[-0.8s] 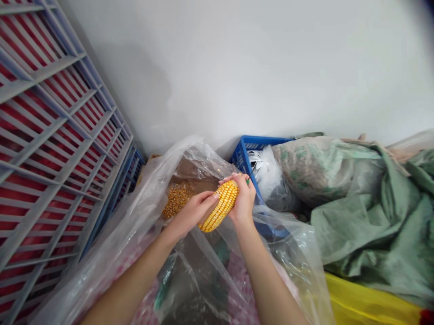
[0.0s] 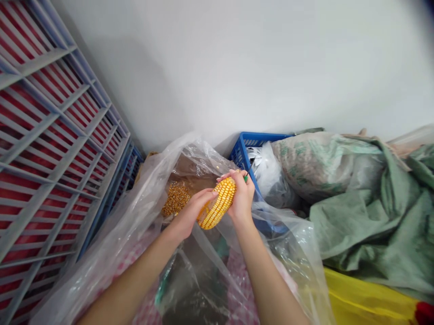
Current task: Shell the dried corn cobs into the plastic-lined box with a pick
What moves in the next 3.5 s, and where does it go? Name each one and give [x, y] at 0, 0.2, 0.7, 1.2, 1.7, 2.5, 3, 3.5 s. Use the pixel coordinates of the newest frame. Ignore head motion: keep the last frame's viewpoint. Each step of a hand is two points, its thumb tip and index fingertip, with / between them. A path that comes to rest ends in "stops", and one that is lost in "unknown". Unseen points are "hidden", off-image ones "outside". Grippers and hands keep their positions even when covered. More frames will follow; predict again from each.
green-handled metal pick: [246, 177] [245, 178] [243, 179] [241, 180] [239, 181] [243, 176] [238, 180] [243, 176]
left hand: [216, 193]/[222, 192] [216, 193]/[222, 194] [214, 194]/[219, 197] [213, 196]/[214, 201] [213, 200]/[219, 198] [216, 193]/[220, 194] [212, 194]/[221, 196] [219, 192]/[224, 196]
right hand: [232, 171]/[239, 181] [231, 172]/[238, 182] [229, 173]/[236, 183] [227, 175]/[234, 184] [226, 174]/[233, 183] [227, 172]/[237, 183] [223, 174]/[232, 183] [229, 172]/[233, 179]

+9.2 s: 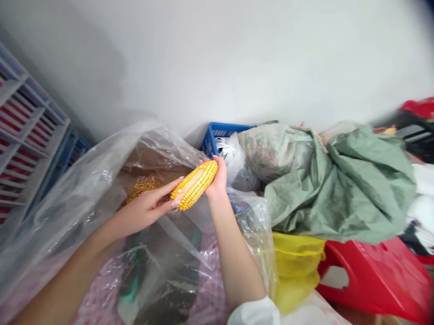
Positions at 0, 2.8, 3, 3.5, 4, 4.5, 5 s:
left hand: [179, 203]/[183, 178] [181, 193]/[186, 177] [180, 183]/[184, 179] [175, 185]/[184, 177] [189, 195]/[190, 179] [185, 191]/[187, 185] [177, 184]/[184, 190]

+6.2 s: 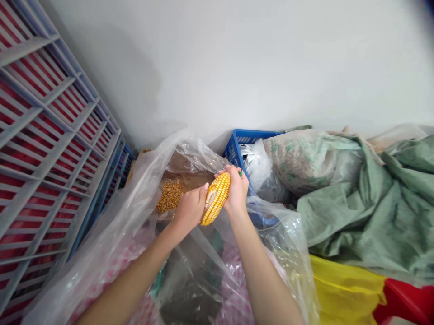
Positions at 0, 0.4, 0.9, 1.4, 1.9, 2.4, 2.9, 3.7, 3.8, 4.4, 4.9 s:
yellow dried corn cob: [216, 198] [213, 198] [211, 202] [210, 203] [213, 199] [214, 201] [214, 201] [220, 190] [221, 191] [220, 195] [220, 196]
green-handled metal pick: [241, 172] [236, 172] [233, 174] [232, 173] [237, 170] [237, 171] [236, 171] [249, 168] [249, 169] [246, 171] [245, 172]
left hand: [207, 185]/[210, 200] [213, 186]/[212, 194] [211, 187]/[209, 199] [210, 190]/[209, 199] [216, 195]/[212, 197] [213, 190]/[209, 201] [212, 188]/[210, 201] [219, 199]/[209, 189] [223, 201]/[209, 199] [217, 200]/[209, 203] [215, 199]/[208, 205]
right hand: [228, 166]/[233, 173] [223, 167]/[229, 175] [220, 169]/[224, 176] [219, 169]/[223, 176] [225, 166]/[227, 171] [223, 168]/[227, 173] [223, 168]/[226, 172] [237, 165]/[238, 170] [236, 164]/[238, 170] [233, 165]/[236, 171] [232, 166]/[236, 172]

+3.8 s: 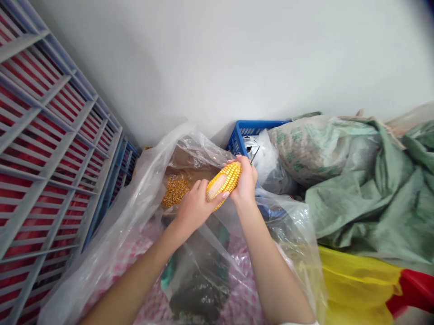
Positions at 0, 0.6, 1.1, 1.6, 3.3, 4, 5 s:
yellow dried corn cob: [223, 184] [223, 189] [223, 189] [217, 189] [219, 194] [221, 190] [218, 196]
green-handled metal pick: [252, 161] [249, 163] [248, 164] [243, 167] hidden hidden hidden
left hand: [225, 194]/[212, 193] [220, 193]/[212, 197] [218, 192]/[211, 199] [217, 185]/[209, 195] [229, 182]/[220, 189] [210, 167]/[225, 174] [237, 182]/[223, 185]
right hand: [238, 156]/[240, 162] [235, 157]/[238, 163] [234, 158]/[239, 165] [232, 161]/[236, 167] [239, 167]/[238, 170] [241, 165]/[239, 170] [236, 167]/[236, 170]

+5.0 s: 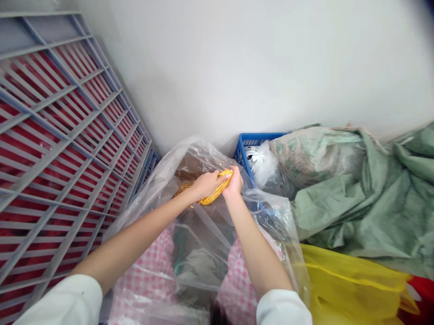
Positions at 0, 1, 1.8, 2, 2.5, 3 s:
left hand: [228, 175]/[221, 181] [216, 159]/[218, 152] [218, 185]/[223, 172] [222, 177]/[219, 174] [221, 173]/[221, 179] [221, 170]/[222, 176]

